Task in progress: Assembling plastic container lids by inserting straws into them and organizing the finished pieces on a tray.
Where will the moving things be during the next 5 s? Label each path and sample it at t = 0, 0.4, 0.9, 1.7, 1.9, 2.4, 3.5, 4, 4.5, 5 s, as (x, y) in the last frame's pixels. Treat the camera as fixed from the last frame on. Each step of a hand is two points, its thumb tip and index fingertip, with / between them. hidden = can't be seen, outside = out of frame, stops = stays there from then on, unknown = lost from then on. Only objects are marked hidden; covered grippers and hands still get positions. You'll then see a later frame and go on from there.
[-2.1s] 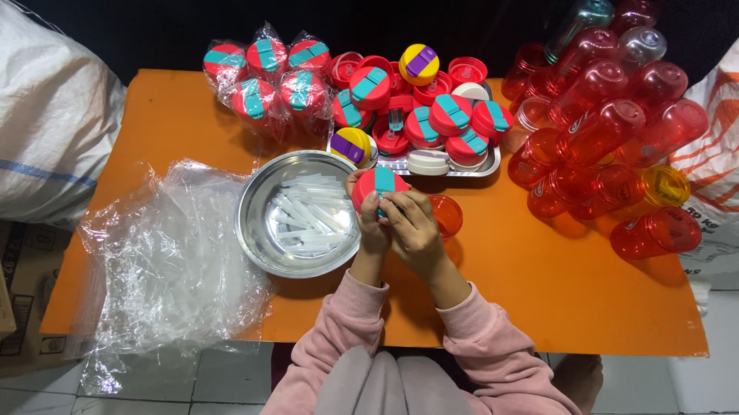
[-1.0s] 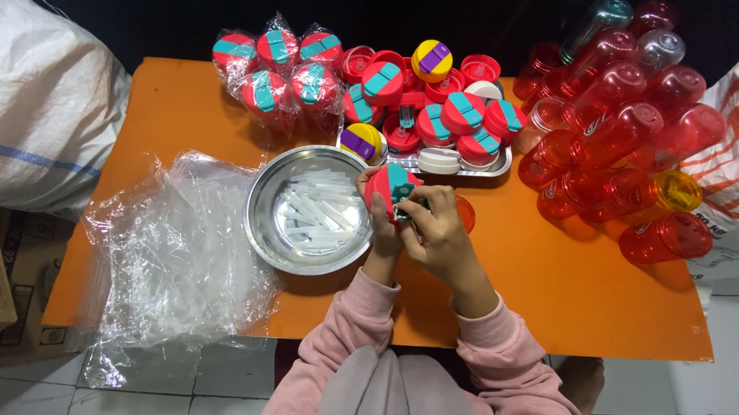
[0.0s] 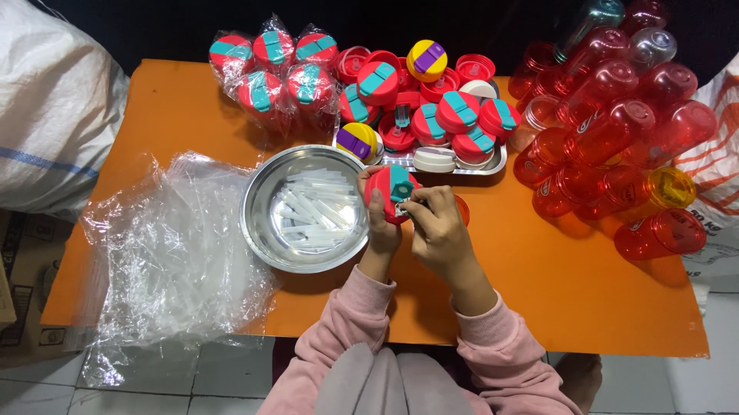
green and white patterned cloth: (402, 209) (406, 210) (411, 212) (400, 211) (400, 214) (411, 216) (428, 189) (417, 192) (415, 188) (404, 198)
right hand: (417, 208)/(402, 210) (420, 215)/(407, 212) (413, 213)/(406, 217) (405, 213)/(401, 212) (410, 215)/(396, 213) (418, 217)/(403, 214) (436, 196)/(415, 187) (422, 197)/(401, 185) (425, 197)/(410, 188) (413, 210)/(397, 196)

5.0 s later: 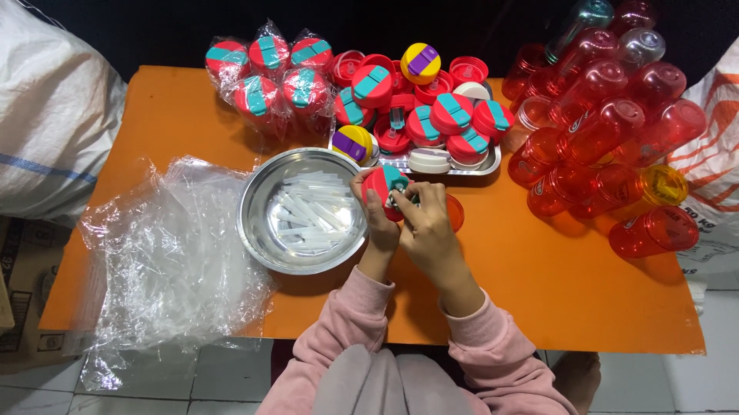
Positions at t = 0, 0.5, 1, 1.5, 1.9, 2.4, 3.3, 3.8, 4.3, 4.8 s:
red lid with teal flip top: (387, 190) (392, 192) (379, 186) (404, 185) (402, 183) (400, 190) (390, 189) (397, 192) (400, 203) (396, 202)
green and white patterned cloth: (400, 198) (433, 188) (430, 217) (412, 234) (415, 226) (438, 208) (427, 201) (427, 195) (443, 190) (440, 201)
left hand: (368, 190)/(373, 172) (363, 192)/(378, 170) (358, 187)/(367, 164) (400, 202)/(381, 165) (390, 192)/(381, 163) (383, 195)/(384, 152) (359, 185)/(376, 158) (375, 190)/(387, 160) (377, 197)/(400, 166) (369, 187)/(387, 165)
right hand: (409, 210)/(392, 196) (434, 195)/(408, 180) (410, 203)/(432, 173) (408, 204)/(430, 164) (401, 206)/(431, 157) (427, 198)/(432, 191) (417, 203)/(405, 198) (412, 196)/(408, 190) (431, 191)/(427, 182) (429, 196)/(425, 187)

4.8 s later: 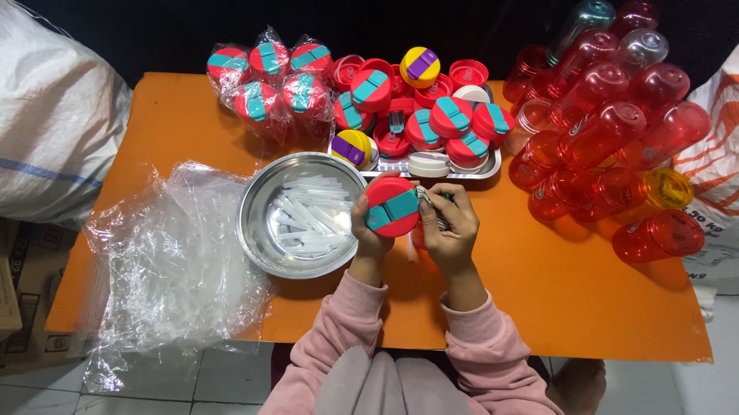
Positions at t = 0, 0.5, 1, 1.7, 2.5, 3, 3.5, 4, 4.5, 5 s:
red lid with teal flip top: (391, 206) (389, 197) (398, 186) (392, 189) (404, 199) (404, 205) (396, 192) (382, 193) stops
green and white patterned cloth: (434, 205) (435, 205) (438, 207) (422, 215) (435, 214) (451, 210) (418, 213) (408, 206) stops
left hand: (365, 192)/(383, 170) (363, 179)/(392, 158) (357, 175)/(381, 165) (353, 170)/(398, 163) (406, 200)/(412, 191) (399, 202)/(408, 193) (359, 175)/(406, 175) (351, 183)/(390, 175) (356, 187)/(386, 176) (357, 188)/(374, 170)
right hand: (424, 200)/(419, 192) (432, 199)/(430, 181) (419, 198)/(421, 181) (403, 210)/(401, 193) (418, 205)/(418, 188) (431, 193)/(431, 189) (398, 211)/(410, 205) (395, 215)/(384, 205) (397, 220)/(385, 210) (395, 222)/(383, 211)

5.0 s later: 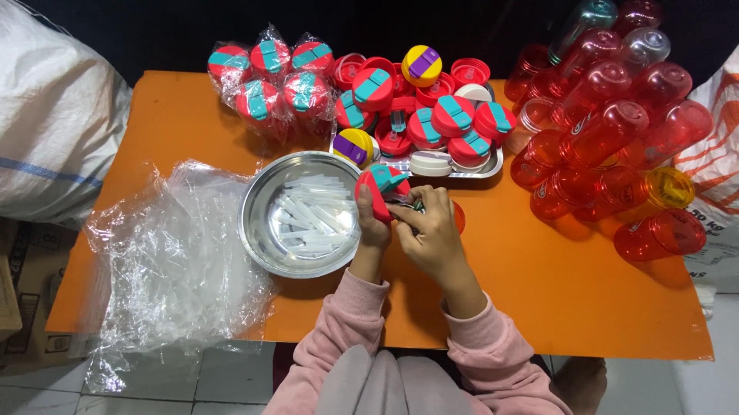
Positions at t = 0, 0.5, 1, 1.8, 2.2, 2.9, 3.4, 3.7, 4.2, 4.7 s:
red lid with teal flip top: (382, 193) (381, 191) (385, 190) (400, 191) (403, 197) (403, 199) (404, 198) (404, 199) (407, 202) (409, 204)
green and white patterned cloth: (415, 205) (415, 206) (412, 215) (424, 218) (441, 201) (432, 197) (434, 199) (440, 198) stops
left hand: (361, 187)/(378, 169) (359, 187)/(373, 162) (358, 183)/(373, 162) (401, 188)/(389, 162) (405, 196)/(392, 166) (410, 198)/(401, 170) (411, 198)/(401, 171) (409, 200)/(399, 169) (410, 201)/(406, 175) (411, 200)/(406, 176)
right hand: (399, 221)/(388, 210) (402, 218)/(399, 215) (409, 220)/(396, 213) (416, 212)/(404, 208) (426, 194)/(424, 188) (413, 188)/(420, 190) (414, 189)/(422, 191) (420, 192)/(425, 193) (427, 189)/(427, 185) (426, 183)/(431, 184)

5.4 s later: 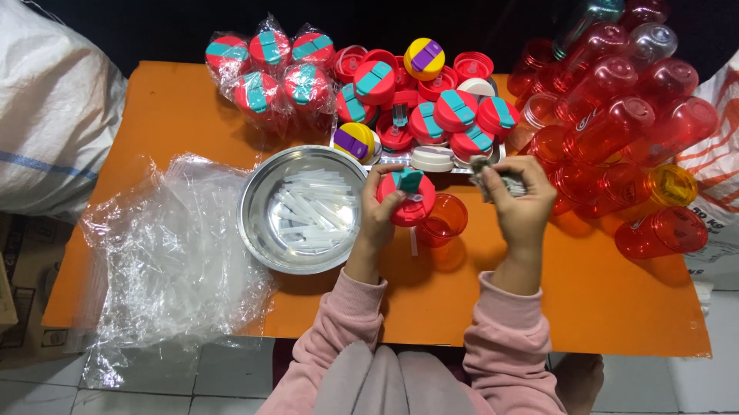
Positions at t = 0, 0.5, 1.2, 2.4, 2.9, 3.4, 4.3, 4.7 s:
red lid with teal flip top: (406, 196) (405, 197) (402, 193) (409, 202) (411, 207) (412, 210) (389, 184) (385, 175)
green and white patterned cloth: (497, 181) (485, 239) stops
left hand: (403, 193)/(398, 168) (403, 194)/(399, 168) (386, 179)/(391, 163) (387, 196)/(404, 184) (407, 216)/(410, 194) (408, 207)/(409, 200) (354, 170)/(384, 163) (355, 161)/(377, 156)
right hand: (487, 168)/(493, 170) (468, 192)/(462, 193) (409, 198)/(406, 192) (408, 204)/(413, 196) (414, 199)/(422, 187) (421, 200)/(411, 192) (429, 232)/(439, 172) (437, 233)/(439, 180)

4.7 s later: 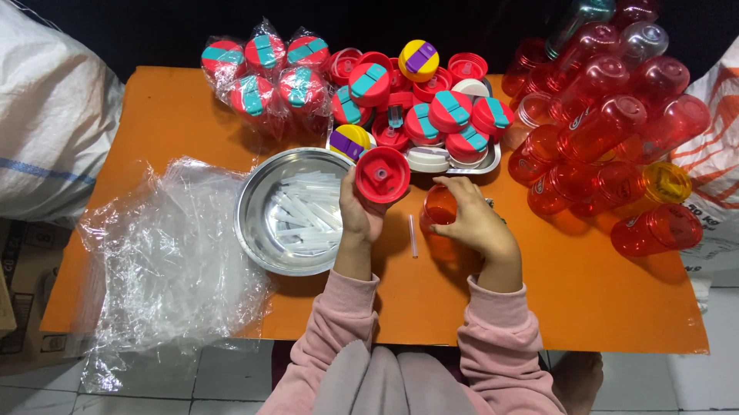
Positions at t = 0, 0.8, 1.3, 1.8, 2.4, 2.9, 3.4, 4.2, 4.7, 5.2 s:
red lid with teal flip top: (381, 175) (371, 178) (372, 179) (372, 178) (383, 184) (385, 186) (383, 187) (386, 189) (374, 180) (392, 192)
clear plastic straw: (413, 236) (408, 227) (396, 225) (427, 196) (413, 194) (419, 192) (413, 199) (419, 193) (378, 181) (361, 188)
left hand: (351, 162)/(373, 157) (345, 163)/(363, 151) (343, 166)/(363, 155) (345, 168)/(363, 151) (367, 173)/(376, 152) (364, 177)/(382, 151) (361, 175)/(377, 156) (372, 182)/(381, 156) (341, 173)/(361, 158) (369, 173)/(388, 171)
right hand: (434, 233)/(435, 180) (402, 243)/(404, 244) (400, 244)/(407, 245) (410, 194)/(413, 187) (404, 192)/(407, 184) (404, 189)/(404, 185) (398, 194)/(402, 188) (403, 186)/(403, 183) (395, 205)/(418, 168) (371, 227)/(411, 168)

